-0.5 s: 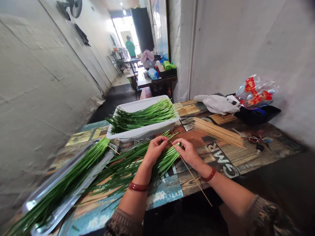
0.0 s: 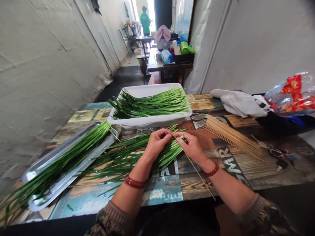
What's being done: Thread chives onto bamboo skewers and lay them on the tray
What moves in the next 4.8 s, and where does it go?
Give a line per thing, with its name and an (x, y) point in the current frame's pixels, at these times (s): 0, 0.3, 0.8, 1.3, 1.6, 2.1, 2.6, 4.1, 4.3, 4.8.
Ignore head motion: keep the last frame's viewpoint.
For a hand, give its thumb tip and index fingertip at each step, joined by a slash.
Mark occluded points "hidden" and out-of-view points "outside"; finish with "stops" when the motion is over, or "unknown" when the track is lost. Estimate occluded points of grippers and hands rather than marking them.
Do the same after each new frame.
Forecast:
left hand: (173, 136)/(172, 136) (174, 135)/(173, 136) (174, 135)/(173, 138) (174, 136)/(173, 139) (174, 135)/(173, 139) (174, 136)/(173, 139) (173, 137)/(173, 139) (178, 142)/(176, 146) stops
right hand: (177, 139)/(173, 137) (178, 139)/(173, 137) (178, 139)/(174, 136) (178, 140)/(174, 137) (178, 140)/(174, 137) (178, 140)/(173, 137) (178, 140)/(174, 137) (185, 134)/(178, 138) (179, 138)/(178, 141) (183, 135)/(178, 139)

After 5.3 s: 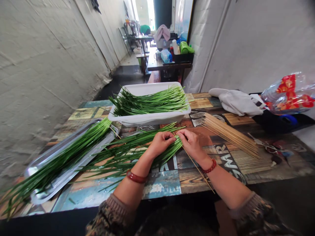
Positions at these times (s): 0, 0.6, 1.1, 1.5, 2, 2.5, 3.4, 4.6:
single chive stalk: hidden hidden hidden hidden hidden (166, 129) (172, 132) (171, 131)
left hand: (177, 139)/(175, 143) (177, 140)/(176, 144) (165, 133)/(167, 131) (166, 136)/(167, 134) (163, 133)/(165, 134) (165, 131)/(168, 129) (171, 133)/(172, 135) (169, 132)/(170, 133)
right hand: (179, 134)/(177, 136) (178, 136)/(177, 139) (178, 134)/(176, 138) (177, 135)/(175, 136) (176, 136)/(175, 136) (177, 133)/(174, 134) (177, 133)/(178, 134) (200, 121)/(200, 123)

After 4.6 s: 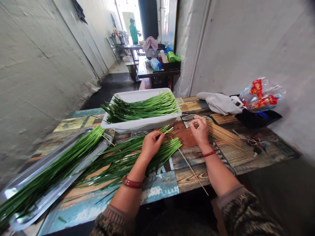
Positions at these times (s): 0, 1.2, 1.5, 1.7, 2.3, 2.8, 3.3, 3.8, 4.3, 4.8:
left hand: (163, 135)/(164, 136) (164, 135)/(166, 136) (165, 136)/(168, 134) (165, 136)/(168, 136) (165, 137)/(170, 135) (166, 137)/(169, 136) (167, 138)/(170, 138) (167, 138)/(170, 137) (172, 142)/(173, 143) (171, 142)/(169, 144)
right hand: (191, 123)/(191, 124) (174, 141)/(174, 139) (172, 138)/(170, 138) (173, 138)/(170, 136) (173, 139)/(170, 137) (173, 139)/(169, 137) (173, 138)/(171, 138) (173, 138)/(173, 134) (178, 134)/(174, 135) (176, 135)/(173, 138)

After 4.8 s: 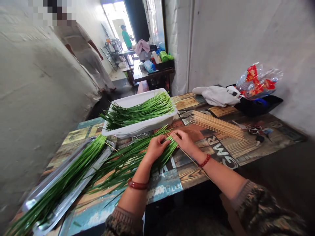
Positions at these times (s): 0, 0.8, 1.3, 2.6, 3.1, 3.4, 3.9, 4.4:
left hand: (170, 141)/(169, 144) (157, 129)/(159, 131) (159, 132)/(160, 132) (166, 137)/(168, 137) (167, 137)/(169, 138) stops

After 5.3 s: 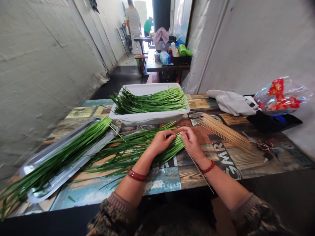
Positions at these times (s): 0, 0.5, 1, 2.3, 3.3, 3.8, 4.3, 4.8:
left hand: (176, 136)/(177, 139) (176, 137)/(176, 141) (166, 127)/(167, 126) (172, 132)/(174, 133) (172, 133)/(175, 134) (172, 133)/(175, 135) stops
right hand: (182, 134)/(180, 131) (179, 135)/(178, 137) (180, 133)/(177, 134) (179, 135)/(176, 134) (179, 135)/(176, 134) (179, 135)/(175, 135) (179, 135)/(176, 135) (179, 135)/(181, 129)

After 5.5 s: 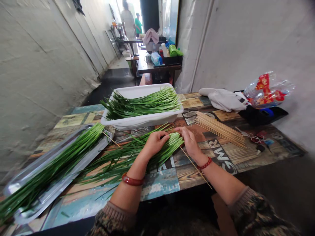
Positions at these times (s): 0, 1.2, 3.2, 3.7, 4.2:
bamboo skewer with threaded chives: (175, 141) (174, 143) (156, 139) (158, 141) (157, 143)
left hand: (170, 136)/(171, 139) (172, 136)/(171, 139) (147, 136)/(155, 135) (155, 136)/(155, 144) (165, 140)/(163, 137)
right hand: (184, 128)/(175, 132) (175, 133)/(174, 137) (173, 136)/(176, 143) (171, 137)/(173, 144) (178, 138)/(178, 144)

